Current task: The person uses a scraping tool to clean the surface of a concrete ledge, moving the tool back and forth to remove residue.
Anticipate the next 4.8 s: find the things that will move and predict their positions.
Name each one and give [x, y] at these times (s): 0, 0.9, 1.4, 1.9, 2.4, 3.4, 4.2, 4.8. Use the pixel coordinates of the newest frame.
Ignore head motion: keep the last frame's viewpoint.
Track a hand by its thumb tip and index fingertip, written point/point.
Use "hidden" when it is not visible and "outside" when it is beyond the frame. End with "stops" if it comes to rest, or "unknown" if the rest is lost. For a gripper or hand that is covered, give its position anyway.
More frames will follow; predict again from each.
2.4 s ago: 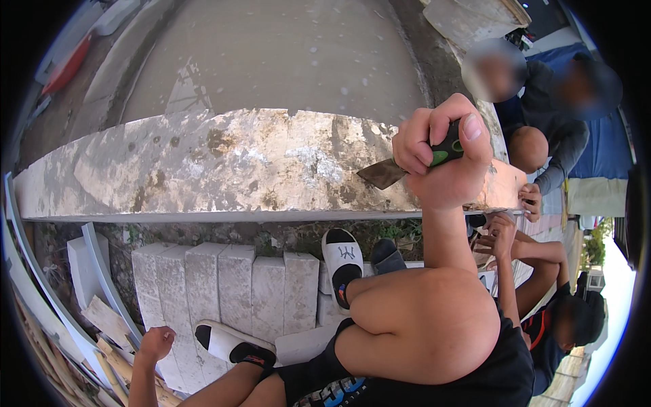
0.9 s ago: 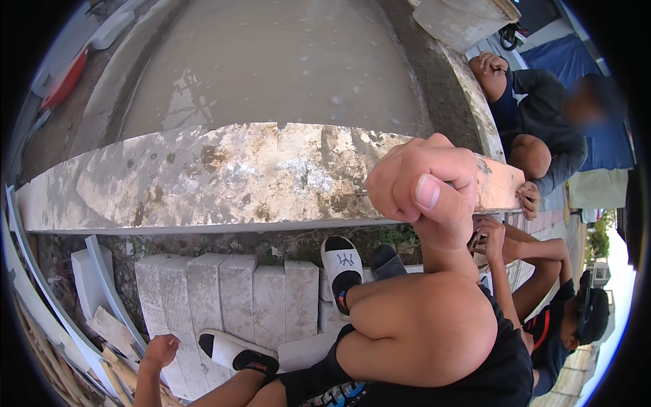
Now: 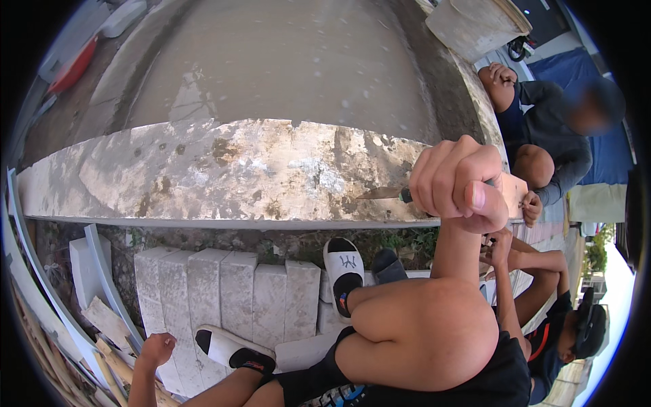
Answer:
scraper with black and green handle: [407, 194] [414, 171] [400, 179] [406, 192] [407, 184] [450, 182] [400, 184] [423, 176]
right hand: [473, 189]/[473, 205] [461, 134]/[469, 168] [459, 139]/[465, 173] [449, 182]/[460, 201] [466, 151]/[470, 187] [430, 161]/[446, 198] [459, 143]/[465, 181] [486, 133]/[485, 169]

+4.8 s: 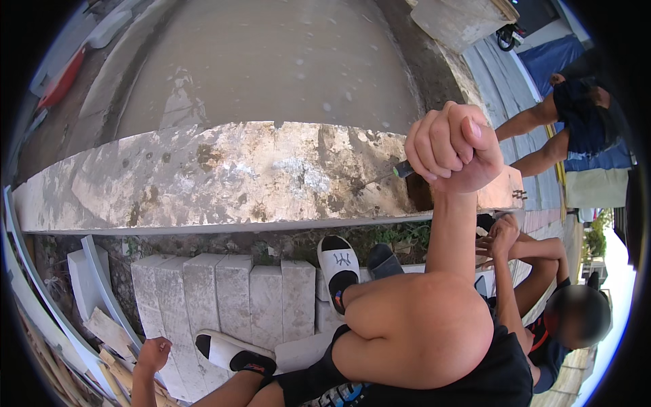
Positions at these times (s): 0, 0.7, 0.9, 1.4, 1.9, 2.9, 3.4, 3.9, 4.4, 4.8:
scraper with black and green handle: [404, 169] [409, 166] [381, 188] [397, 173] [400, 176] [385, 176] [394, 172] [418, 182] [401, 156] [400, 162]
right hand: [468, 120]/[470, 158] [467, 121]/[469, 159] [448, 152]/[456, 180] [455, 135]/[462, 168] [462, 143]/[463, 174] [452, 129]/[455, 164] [442, 127]/[453, 162] [400, 168]/[428, 190] [443, 104]/[456, 143] [448, 113]/[460, 150]

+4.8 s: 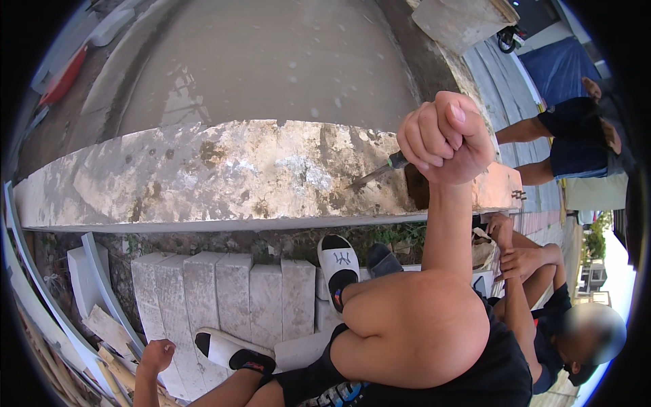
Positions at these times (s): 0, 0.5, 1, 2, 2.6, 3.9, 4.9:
scraper with black and green handle: [399, 160] [436, 180] [379, 171] [373, 184] [406, 157] stops
right hand: [445, 112]/[458, 148] [426, 165]/[438, 188] [425, 120]/[438, 159] [433, 150]/[444, 180] [459, 101]/[454, 118] [500, 103]/[467, 125] [490, 102]/[459, 131]

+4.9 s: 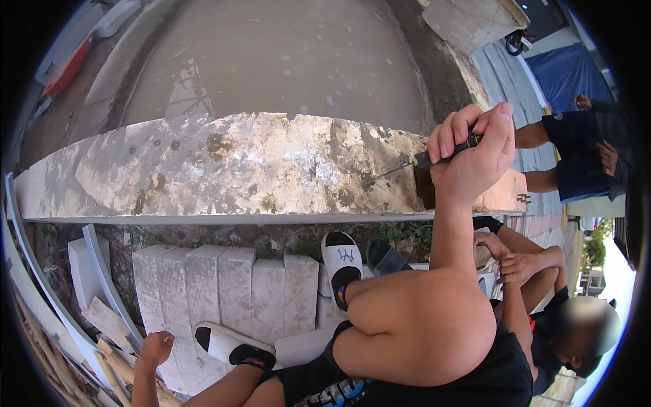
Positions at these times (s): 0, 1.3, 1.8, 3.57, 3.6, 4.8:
scraper with black and green handle: [423, 159] [416, 156] [399, 187] [415, 150] [411, 154] [427, 196]
right hand: [507, 107]/[474, 134] [484, 102]/[457, 131] [477, 149]/[447, 172] [479, 91]/[457, 121] [475, 95]/[451, 126] [421, 127]/[413, 164]

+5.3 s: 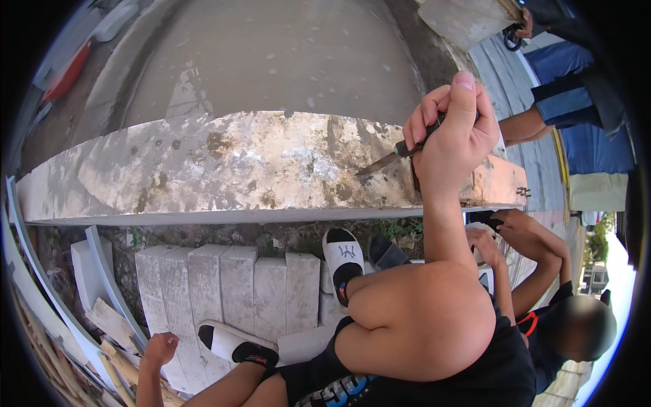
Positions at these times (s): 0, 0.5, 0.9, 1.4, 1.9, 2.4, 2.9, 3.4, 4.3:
scraper with black and green handle: [405, 148] [421, 151] [428, 140] [422, 148] [401, 164] [394, 160] [404, 158] [396, 153] [394, 165]
right hand: [454, 80]/[445, 119] [489, 91]/[465, 120] [489, 81]/[470, 105] [485, 88]/[462, 115] [430, 97]/[428, 138] [452, 99]/[432, 127] [457, 104]/[443, 138] [441, 86]/[434, 123] [444, 98]/[432, 131]

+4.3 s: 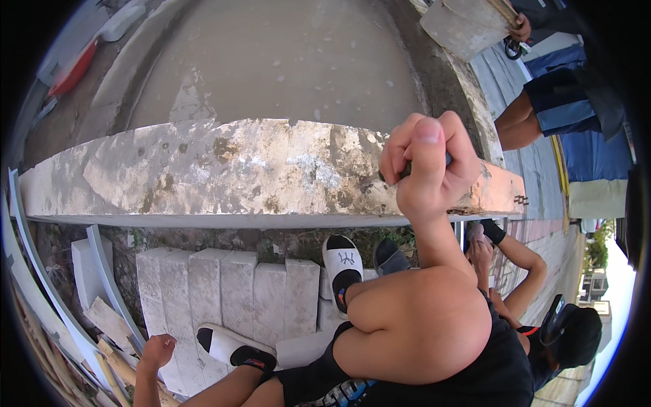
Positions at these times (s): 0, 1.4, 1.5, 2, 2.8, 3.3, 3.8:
scraper with black and green handle: [392, 174] [397, 186] [392, 175] [403, 158] [401, 160] [398, 188] [385, 174]
right hand: [439, 112]/[428, 142] [455, 127]/[435, 157] [451, 117]/[434, 147] [455, 99]/[441, 131] [456, 102]/[440, 133] [427, 127]/[426, 162] [422, 119]/[424, 154]

